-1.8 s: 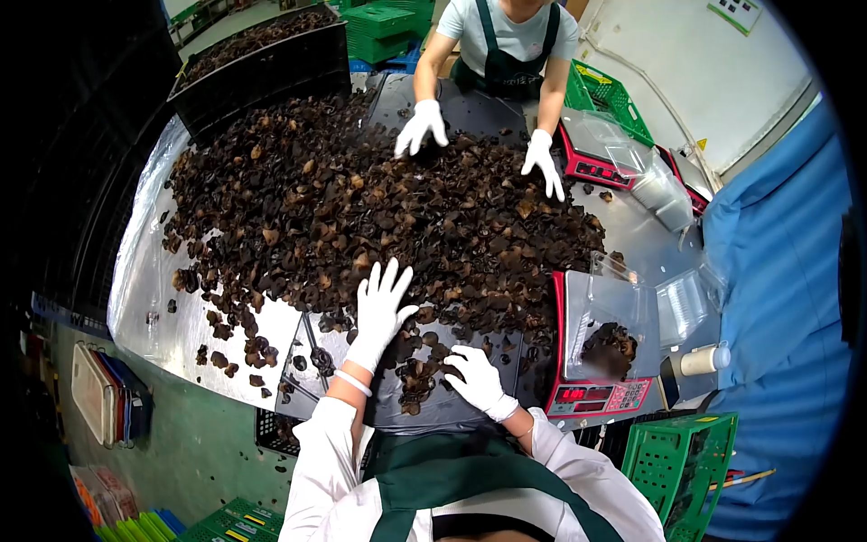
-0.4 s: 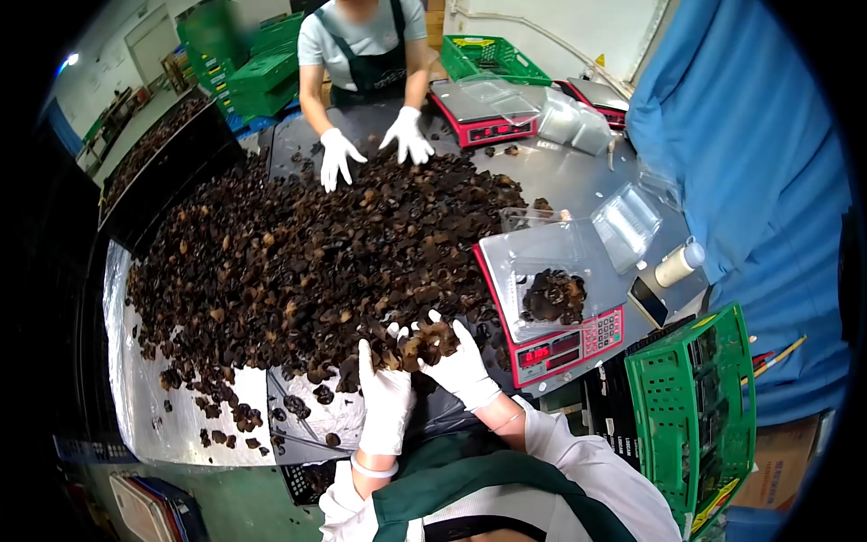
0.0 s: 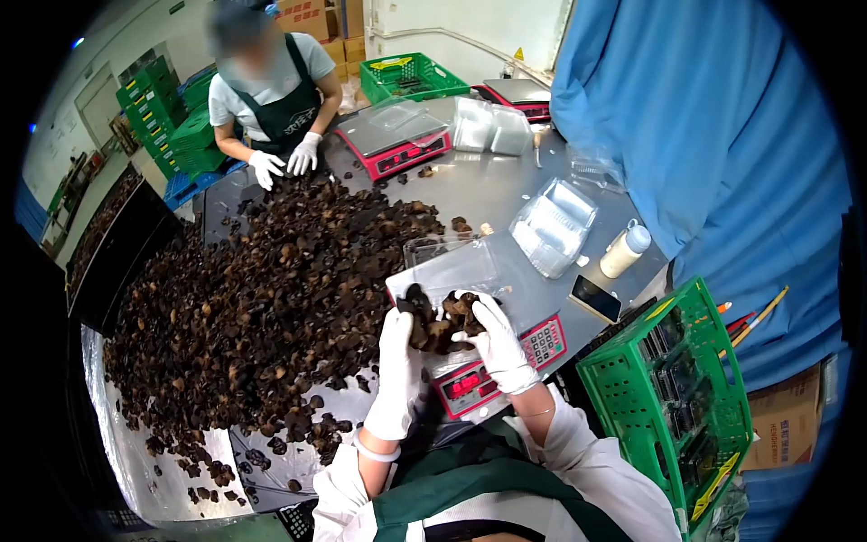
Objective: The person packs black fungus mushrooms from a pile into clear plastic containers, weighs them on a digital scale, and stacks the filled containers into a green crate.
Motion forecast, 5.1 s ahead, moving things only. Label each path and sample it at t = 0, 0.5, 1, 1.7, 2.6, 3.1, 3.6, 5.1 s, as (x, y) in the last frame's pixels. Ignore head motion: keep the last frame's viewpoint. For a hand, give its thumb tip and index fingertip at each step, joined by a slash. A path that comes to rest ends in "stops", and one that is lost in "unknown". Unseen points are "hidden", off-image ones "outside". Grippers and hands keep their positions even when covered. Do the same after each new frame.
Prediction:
clear plastic clamshell container: (452, 314) (452, 314) (460, 313) (468, 322) (462, 322) (462, 321) (464, 321) (465, 390)
handful of black fungus: (440, 321) (465, 321) (465, 321) hidden hidden hidden hidden hidden
left hand: (403, 312)/(416, 303) (434, 315)/(425, 295) (365, 388)/(352, 366) (434, 378)/(430, 358) (380, 403)/(372, 385) (312, 501)/(315, 492) (392, 389)/(386, 381) (407, 368)/(409, 358)
right hand: (474, 306)/(461, 297) (519, 285)/(512, 267) (514, 275)/(516, 256) (512, 330)/(517, 297) (526, 290)/(513, 274) (529, 286)/(514, 272) (522, 285)/(511, 272) (520, 362)/(515, 324)

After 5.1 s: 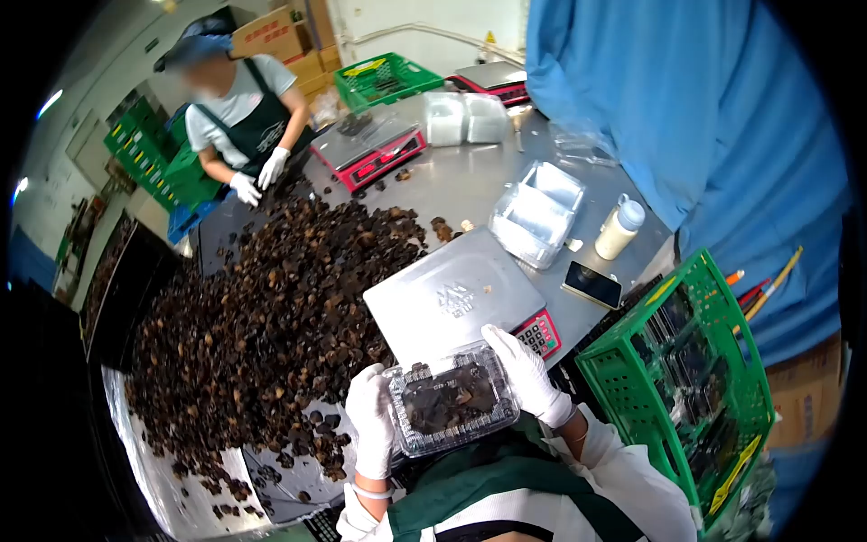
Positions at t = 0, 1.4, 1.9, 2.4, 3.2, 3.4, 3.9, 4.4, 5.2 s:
clear plastic clamshell container: hidden hidden (537, 215) (466, 310) (459, 308) stops
left hand: (380, 383)/(382, 373) (447, 397)/(448, 386) (399, 466)/(394, 458) (329, 478)/(328, 472) (310, 481)/(307, 476) (323, 481)/(317, 474) (295, 456)/(287, 447) (314, 470)/(306, 457) (315, 474)/(293, 463)
right hand: (498, 368)/(486, 330) (597, 235)/(593, 236) (536, 230)/(542, 220) (490, 360)/(490, 342) (348, 445)/(335, 437) (334, 469)/(311, 456) (333, 440)/(320, 417) (316, 443)/(303, 442) (323, 459)/(314, 456)

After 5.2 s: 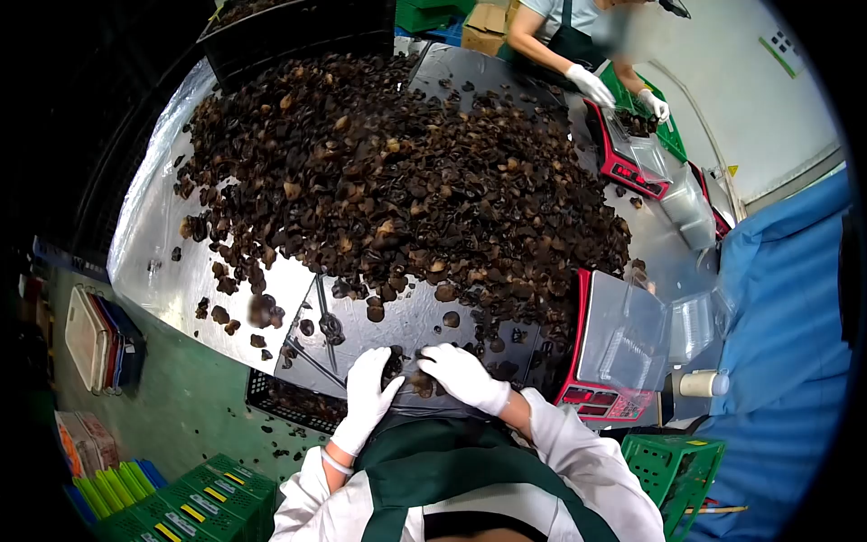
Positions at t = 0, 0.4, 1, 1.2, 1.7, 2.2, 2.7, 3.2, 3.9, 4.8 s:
handful of black fungus: hidden hidden hidden (463, 381) (463, 381) (468, 379) (461, 384) (467, 349) (648, 354) (639, 356)
left hand: (400, 379)/(390, 353) (391, 363)/(382, 345) (303, 382)/(301, 378) (290, 387)/(286, 381) (428, 395)/(413, 350) (442, 404)/(443, 364) (442, 398)/(453, 374) (434, 326)/(449, 326) (638, 336)/(636, 331) (641, 372)/(642, 364)
right hand: (433, 374)/(423, 364) (435, 339)/(433, 334) (406, 345)/(406, 345) (358, 449)/(349, 431) (502, 352)/(508, 330) (489, 371)/(487, 345) (463, 413)/(456, 375) (500, 350)/(492, 336) (680, 357)/(672, 344) (664, 355)/(663, 341)

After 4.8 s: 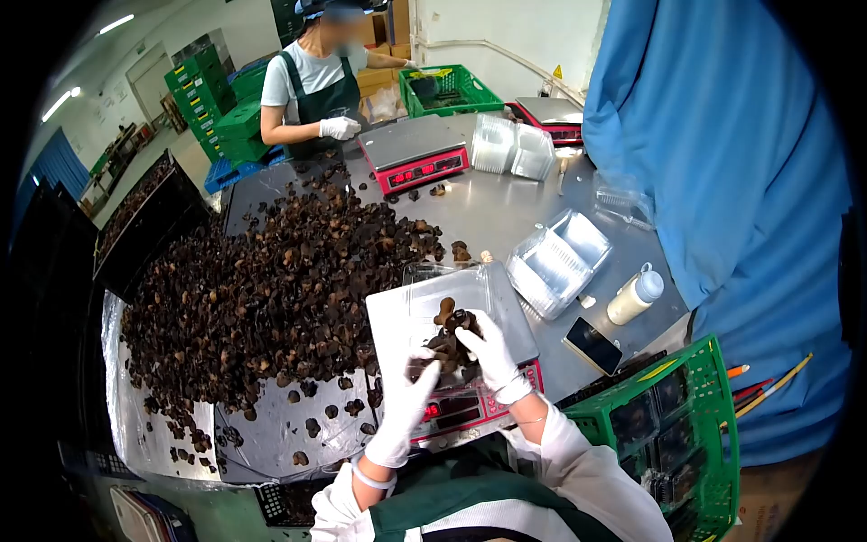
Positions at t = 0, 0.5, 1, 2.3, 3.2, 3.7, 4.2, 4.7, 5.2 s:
handful of black fungus: hidden hidden hidden (307, 421) (304, 445) (294, 431) (285, 418) (283, 406) (307, 432)
left hand: (434, 367)/(428, 358) (280, 434)/(274, 430) (291, 469)/(276, 461) (295, 443)/(289, 435) (306, 459)/(300, 440) (324, 467)/(317, 436) (289, 416)/(282, 403) (286, 405)/(285, 398) (315, 444)/(307, 423)
right hand: (457, 333)/(452, 318) (483, 339)/(479, 328) (363, 420)/(357, 409) (334, 433)/(316, 422) (350, 429)/(340, 407) (334, 454)/(331, 422) (320, 398)/(317, 384) (313, 375)/(315, 371) (352, 398)/(345, 378)

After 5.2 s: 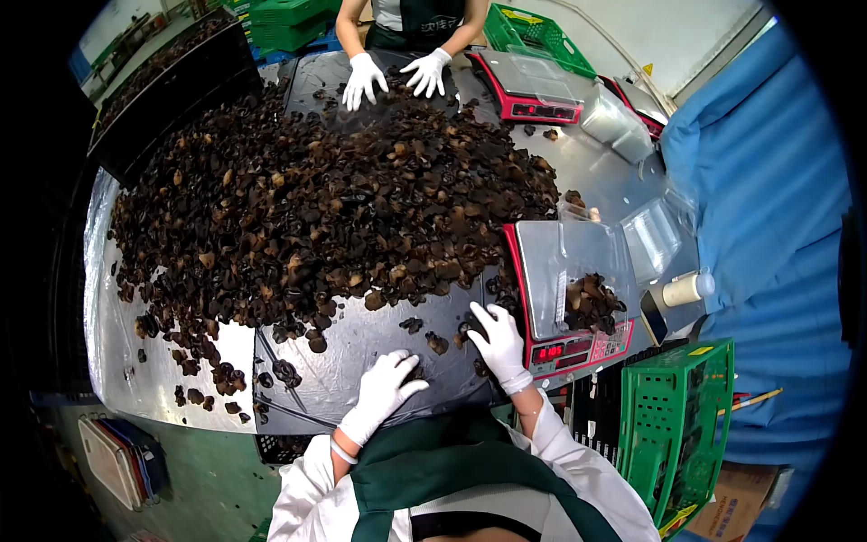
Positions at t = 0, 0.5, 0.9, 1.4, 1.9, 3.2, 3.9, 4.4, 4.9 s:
clear plastic clamshell container: (592, 287) (592, 287) (592, 287) (592, 287) (592, 287) (597, 294) (589, 310) (605, 368) (728, 452)
handful of black fungus: (409, 370) (397, 361) (408, 355) (551, 301) (582, 302) hidden hidden hidden hidden
left hand: (426, 386)/(415, 358) (402, 359)/(404, 349) (391, 337)/(410, 333) (554, 277)/(559, 272) (563, 282)/(561, 275) (552, 317)/(546, 295) (557, 341)/(553, 333) (570, 317)/(574, 306) (597, 331)/(592, 322)
right hand: (474, 331)/(475, 307) (483, 356)/(485, 339) (474, 348)/(474, 332) (599, 334)/(609, 317) (634, 311)/(646, 278) (643, 270)/(642, 253) (620, 340)/(614, 345) (639, 370)/(661, 338) (730, 459)/(745, 458)

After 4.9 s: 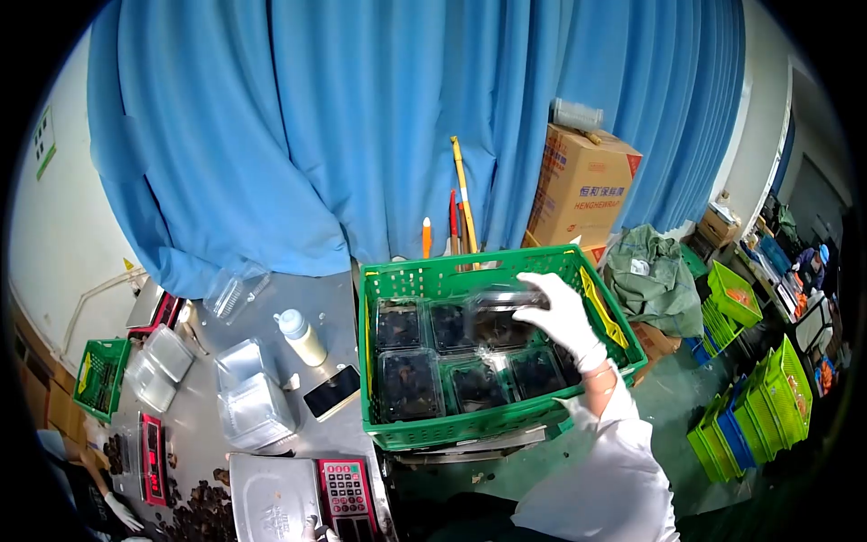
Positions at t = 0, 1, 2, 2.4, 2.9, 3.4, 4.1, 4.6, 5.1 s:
clear plastic clamshell container: hidden (257, 384) (283, 540) stops
left hand: (326, 529)/(320, 523) outside unknown
right hand: (519, 314)/(524, 278) (263, 427)/(263, 416) outside unknown

